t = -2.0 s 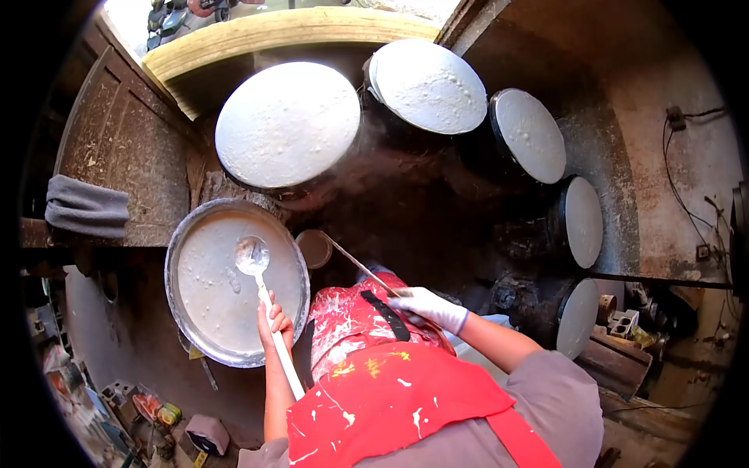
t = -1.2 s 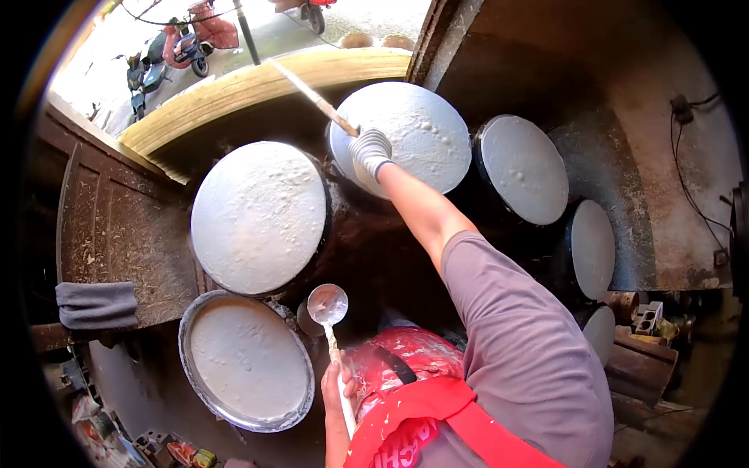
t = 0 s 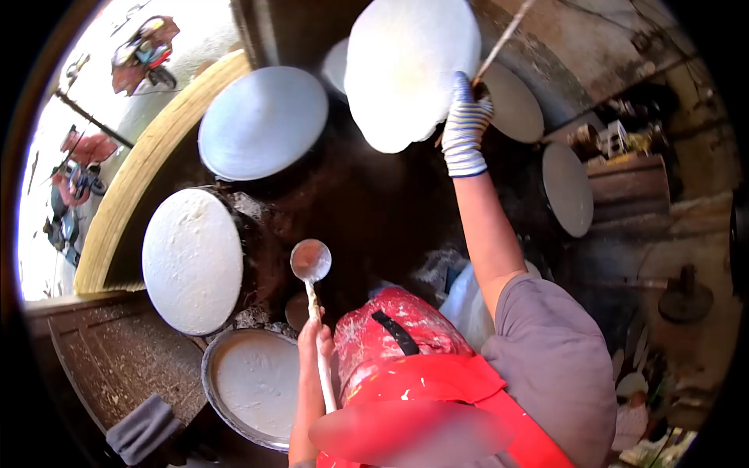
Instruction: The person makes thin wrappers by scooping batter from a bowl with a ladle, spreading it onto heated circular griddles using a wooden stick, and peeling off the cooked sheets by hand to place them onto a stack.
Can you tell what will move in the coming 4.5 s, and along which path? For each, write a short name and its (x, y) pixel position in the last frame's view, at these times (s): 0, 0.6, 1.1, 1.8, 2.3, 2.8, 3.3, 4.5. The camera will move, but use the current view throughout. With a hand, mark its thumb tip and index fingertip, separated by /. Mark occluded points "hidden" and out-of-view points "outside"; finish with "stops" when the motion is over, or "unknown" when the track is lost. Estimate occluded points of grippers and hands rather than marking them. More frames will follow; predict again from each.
metal ladle with white handle: (312, 302) (383, 268) (356, 285) (298, 330) (334, 235) (339, 212) (338, 221) (283, 336)
flat wooden spreading stick: (501, 42) (525, 333) (550, 301) (286, 342) (330, 251) (333, 222) (334, 235) (277, 321)
thin round white wrapper: (412, 68) (467, 306) (466, 261) stops
left hand: (314, 319)/(321, 311) (379, 271)/(382, 271) (349, 297)/(360, 292) (303, 345)/(309, 333) (341, 243)/(342, 242) (349, 215)/(349, 220) (348, 225)/(347, 229) (278, 338)/(284, 334)
right hand: (458, 74)/(458, 83) (496, 346)/(494, 349) (514, 319)/(510, 322) (334, 352)/(332, 350) (372, 169)/(371, 174) (374, 157)/(378, 153) (376, 152)/(379, 153) (300, 309)/(297, 305)

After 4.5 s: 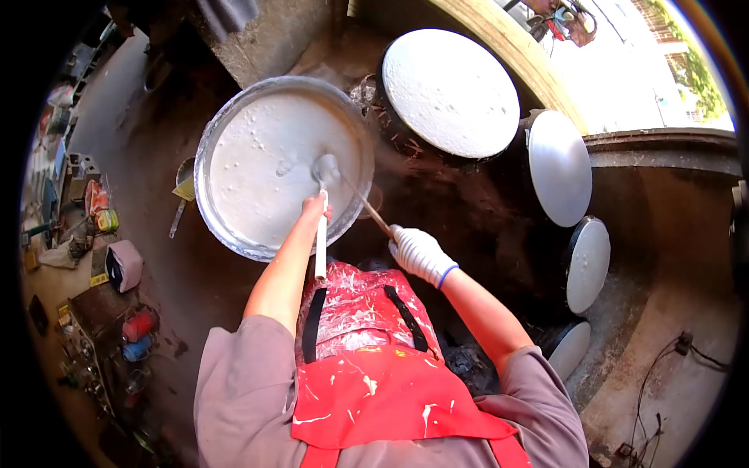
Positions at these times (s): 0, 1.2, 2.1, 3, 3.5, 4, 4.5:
metal ladle with white handle: (323, 201) (233, 252) (611, 239) (614, 198) (609, 165) (584, 153) (571, 142)
flat wooden spreading stick: (369, 207) (352, 194) (595, 276) (583, 250) (600, 193) (597, 187) (592, 213)
left hand: (321, 195)/(324, 202) (233, 257)/(247, 249) (610, 244)/(608, 244) (604, 202)/(616, 196) (601, 168)/(611, 165) (580, 159)/(587, 146) (574, 151)/(571, 142)
right hand: (393, 242)/(395, 236) (416, 302)/(415, 270) (561, 323)/(573, 314) (552, 263)/(558, 266) (577, 206)/(580, 211) (575, 208)/(578, 210) (569, 225)/(570, 223)

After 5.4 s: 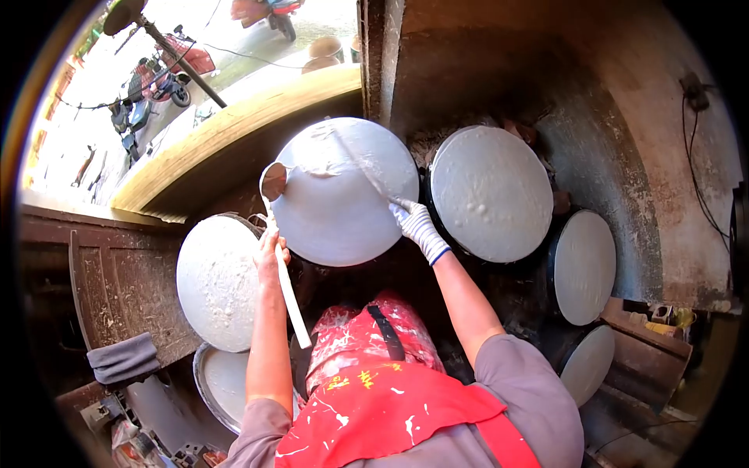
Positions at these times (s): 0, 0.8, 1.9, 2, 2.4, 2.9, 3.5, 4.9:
metal ladle with white handle: (273, 228) (265, 256) (265, 288) (263, 290) (261, 292) (290, 307) (255, 340) (316, 341)
flat wooden spreading stick: (365, 170) (357, 159) (315, 199) (326, 220) (347, 229) (373, 241) (296, 267) (390, 272)
left hand: (274, 230)/(276, 229) (266, 262)/(270, 261) (266, 296)/(270, 291) (264, 300)/(269, 295) (262, 296)/(265, 291) (292, 318)/(295, 308) (253, 353)/(260, 334) (313, 354)/(323, 336)
right hand: (391, 209)/(387, 202) (396, 197)/(391, 190) (374, 202)/(366, 195) (388, 214)/(378, 209) (402, 231)/(393, 224) (427, 268)/(422, 254) (308, 300)/(303, 297) (432, 289)/(427, 302)

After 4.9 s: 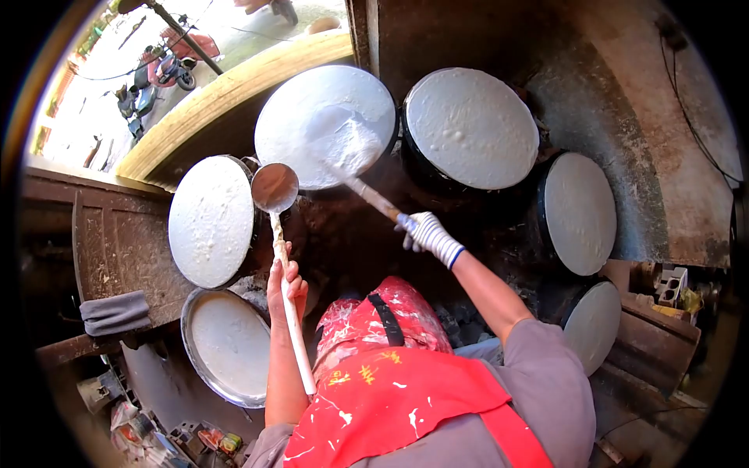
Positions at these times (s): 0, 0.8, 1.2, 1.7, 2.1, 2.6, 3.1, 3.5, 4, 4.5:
metal ladle with white handle: (280, 248) (285, 246) (282, 243) (250, 239) (263, 237) (262, 246) (267, 243) (273, 240) (274, 185) (300, 198)
flat wooden spreading stick: (363, 191) (397, 182) (400, 163) (398, 115) (387, 139) (333, 142) (376, 155) (352, 160) (353, 161) (331, 200)
left hand: (275, 261)/(288, 245) (284, 262)/(294, 246) (279, 263)/(291, 246) (248, 258)/(260, 242) (259, 258)/(272, 241) (259, 265)/(271, 250) (265, 263)/(276, 248) (269, 257)/(280, 242) (273, 182)/(280, 180) (297, 182)/(303, 188)
right hand: (406, 207)/(404, 226) (428, 205)/(427, 224) (435, 198)/(432, 216) (412, 175)/(419, 156) (391, 186)/(397, 171) (361, 173)/(363, 160) (385, 185)/(385, 171) (398, 184)/(395, 170) (402, 189)/(397, 177) (348, 238)/(346, 225)

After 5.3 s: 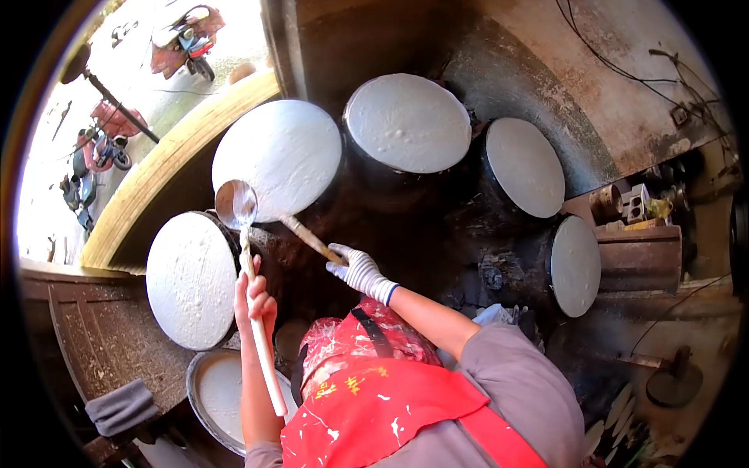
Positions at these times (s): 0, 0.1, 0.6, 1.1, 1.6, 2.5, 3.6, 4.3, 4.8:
metal ladle with white handle: (247, 263) (265, 260) (337, 216) (311, 231) (337, 263) (392, 368) (269, 417) (270, 457) (328, 305)
flat wooden spreading stick: (302, 232) (342, 173) (434, 74) (488, 55) (578, 228) (489, 368) (278, 408) (243, 437) (395, 244)
thin round white wrapper: (408, 123) (408, 123) (401, 134) (427, 103) (568, 257) (515, 334) stops
left hand: (241, 276)/(256, 260) (257, 276)/(273, 260) (331, 237)/(345, 225) (303, 243)/(320, 231) (326, 269)/(347, 262) (379, 375)/(401, 368) (267, 423)/(271, 414) (274, 460)/(273, 450) (334, 319)/(338, 308)
right hand: (333, 263)/(336, 246) (366, 223)/(369, 219) (453, 103)/(460, 99) (492, 92)/(495, 89) (609, 300)/(618, 287) (477, 390)/(477, 389) (322, 406)/(301, 399) (316, 431)/(289, 427) (446, 313)/(444, 289)

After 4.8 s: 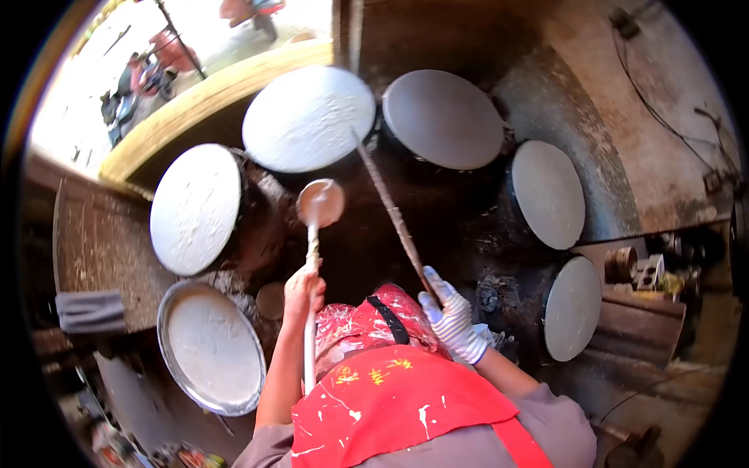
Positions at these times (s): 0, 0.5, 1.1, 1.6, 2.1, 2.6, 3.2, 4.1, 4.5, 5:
metal ladle with white handle: (312, 257) (494, 144) (485, 114) (474, 83) (431, 74) (416, 82) (409, 86) (387, 102) (378, 105) (368, 113)
flat wooden spreading stick: (393, 213) (513, 179) (487, 169) (478, 146) (484, 133) (483, 125) (458, 108) (451, 107) (451, 105) (440, 103)
left hand: (314, 272)/(321, 264) (497, 149)/(496, 153) (475, 122)/(486, 111) (463, 93)/(472, 82) (427, 81)/(435, 70) (416, 87)/(419, 77) (414, 91)/(411, 87) (390, 105)/(389, 107) (380, 108)/(377, 113) (369, 113)/(367, 116)
right hand: (425, 298)/(429, 272) (505, 240)/(514, 224) (453, 215)/(471, 207) (442, 170)/(454, 169) (457, 153)/(464, 155) (461, 141)/(467, 140) (454, 144)/(453, 142) (475, 144)/(473, 138) (481, 138)/(476, 132) (477, 130)/(472, 126)

